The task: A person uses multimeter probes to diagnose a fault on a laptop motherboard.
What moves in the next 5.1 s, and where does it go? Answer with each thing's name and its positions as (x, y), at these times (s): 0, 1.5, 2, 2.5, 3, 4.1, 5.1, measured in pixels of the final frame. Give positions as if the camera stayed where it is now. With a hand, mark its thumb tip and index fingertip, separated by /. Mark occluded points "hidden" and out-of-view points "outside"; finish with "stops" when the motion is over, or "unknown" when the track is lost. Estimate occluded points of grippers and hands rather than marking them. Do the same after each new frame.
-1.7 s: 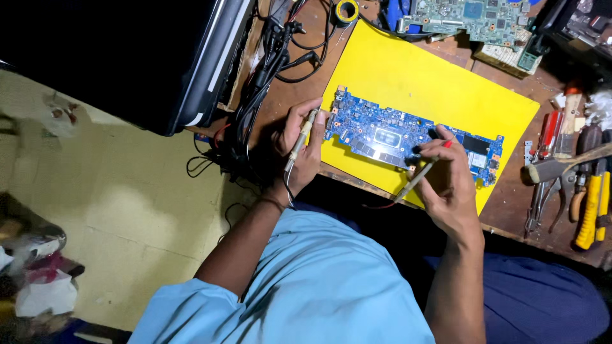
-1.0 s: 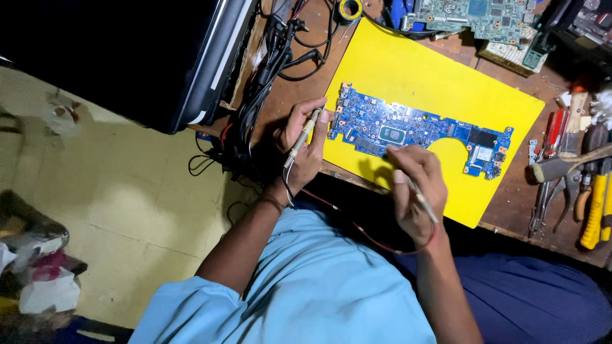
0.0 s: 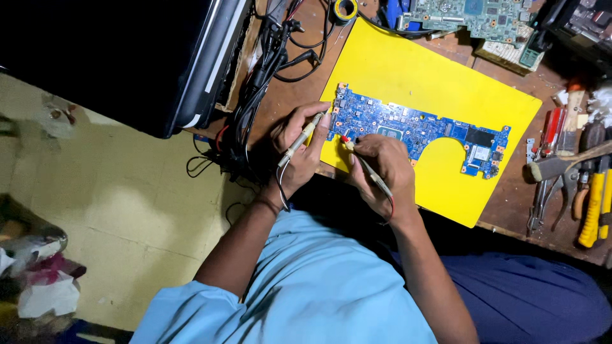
multimeter probe with black and white lead: (301, 138) (317, 148) (319, 143) stops
red-tipped multimeter probe: (368, 168) (378, 163) (377, 160) stops
left hand: (324, 116)/(326, 107) (343, 133)/(343, 129) (345, 128)/(345, 124) stops
right hand: (352, 156)/(358, 151) (364, 147)/(369, 146) stops

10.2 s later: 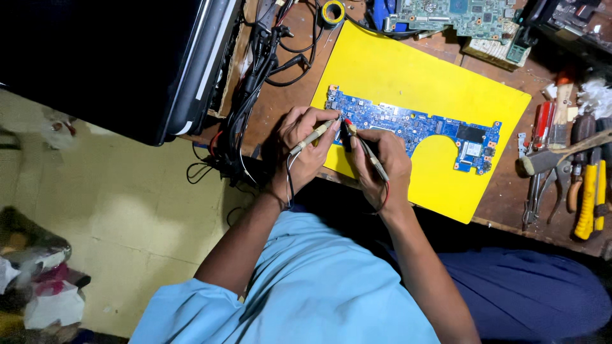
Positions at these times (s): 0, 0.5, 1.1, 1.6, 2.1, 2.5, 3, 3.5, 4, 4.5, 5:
multimeter probe with black and white lead: (313, 137) (298, 101) (308, 105) (312, 109) (313, 109) (313, 108) (313, 107) (315, 109) (319, 110) stops
red-tipped multimeter probe: (369, 153) (420, 129) (402, 102) (398, 104) (398, 103) (448, 90) (435, 92) (415, 107) (390, 126) (392, 126) (399, 112)
left hand: (335, 123)/(335, 116) (333, 92)/(331, 92) (333, 102)/(335, 96) (335, 110)/(337, 106) (335, 110)/(338, 107) (337, 110)/(339, 107) (336, 109)/(339, 106) (339, 108)/(342, 101) (343, 107)/(346, 103) stops
right hand: (356, 142)/(360, 137) (385, 109)/(391, 101) (359, 104)/(359, 99) (358, 106)/(361, 104) (360, 106)/(361, 104) (426, 79)/(423, 75) (410, 83)/(409, 79) (381, 95)/(380, 89) (366, 112)/(368, 110) (368, 111)/(370, 110) (371, 103)/(373, 105)

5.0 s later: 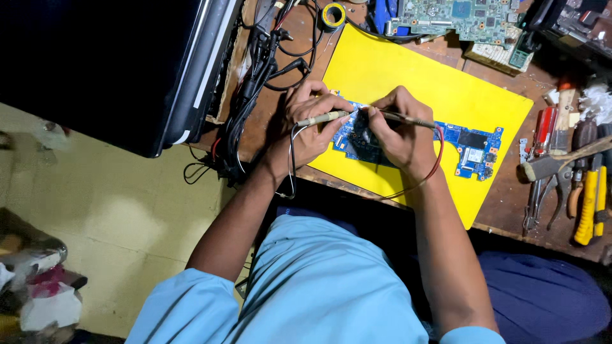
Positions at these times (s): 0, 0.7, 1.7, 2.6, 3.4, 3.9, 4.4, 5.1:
multimeter probe with black and white lead: (322, 118) (325, 119) (325, 120) (339, 135) stops
red-tipped multimeter probe: (402, 118) (408, 86) (431, 107) (409, 138) stops
left hand: (345, 116)/(349, 111) (344, 116)/(350, 111) (345, 114)/(351, 108) (357, 123)/(357, 120) (360, 125)/(359, 123) (363, 124)/(363, 123) (363, 127)/(360, 128) (361, 127)/(359, 126)
right hand: (373, 109)/(375, 111) (373, 94)/(375, 97) (395, 96)/(398, 92) (379, 124)/(384, 118) stops

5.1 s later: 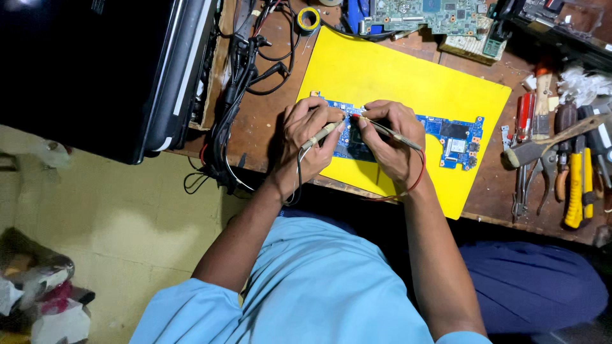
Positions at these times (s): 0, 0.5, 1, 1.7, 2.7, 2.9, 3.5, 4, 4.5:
multimeter probe with black and white lead: (321, 135) (315, 131) (317, 132) (317, 131) (318, 131) (317, 129) (316, 123) (353, 123) (354, 127)
red-tipped multimeter probe: (390, 133) (390, 134) (390, 133) (392, 115) (392, 97) (452, 136) (455, 162) (424, 160) (409, 157)
left hand: (340, 123)/(338, 123) (335, 122)/(334, 122) (337, 123)/(334, 123) (336, 122)/(334, 122) (338, 123)/(336, 122) (338, 123)/(336, 121) (339, 114)/(340, 110) (377, 122)/(379, 116) (376, 125)/(376, 120)
right hand: (361, 120)/(364, 115) (360, 123)/(364, 119) (360, 122)/(365, 118) (359, 112)/(364, 115) (357, 103)/(362, 107) (420, 114)/(423, 109) (440, 132)/(448, 127) (404, 138)/(408, 133) (389, 137)/(393, 132)

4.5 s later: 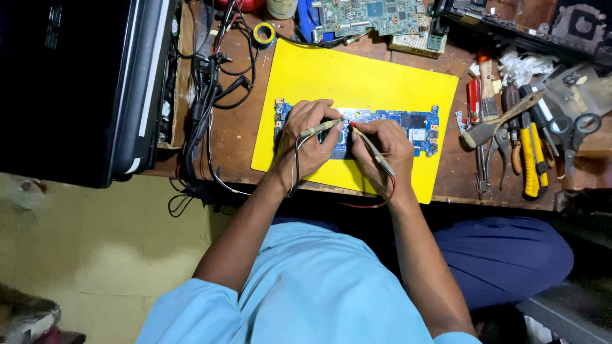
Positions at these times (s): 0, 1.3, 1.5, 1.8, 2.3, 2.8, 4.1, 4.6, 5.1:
multimeter probe with black and white lead: (319, 128) (318, 127) (318, 127) (318, 128) (319, 127) (319, 129) (334, 146) (336, 154) (337, 155)
red-tipped multimeter probe: (374, 150) (373, 150) (372, 149) (372, 150) (409, 154) (417, 163) (394, 171) stops
left hand: (339, 123)/(338, 119) (339, 121)/(338, 117) (339, 122)/(338, 118) (338, 121)/(337, 120) (341, 122)/(338, 120) (341, 124)/(340, 121) (356, 146)/(359, 140) (355, 148)/(359, 145) (355, 149)/(359, 150)
right hand: (353, 134)/(356, 128) (353, 133)/(354, 128) (352, 133)/(355, 128) (351, 133)/(353, 128) (399, 129)/(398, 122) (399, 139)/(404, 132) (373, 152)/(375, 147) stops

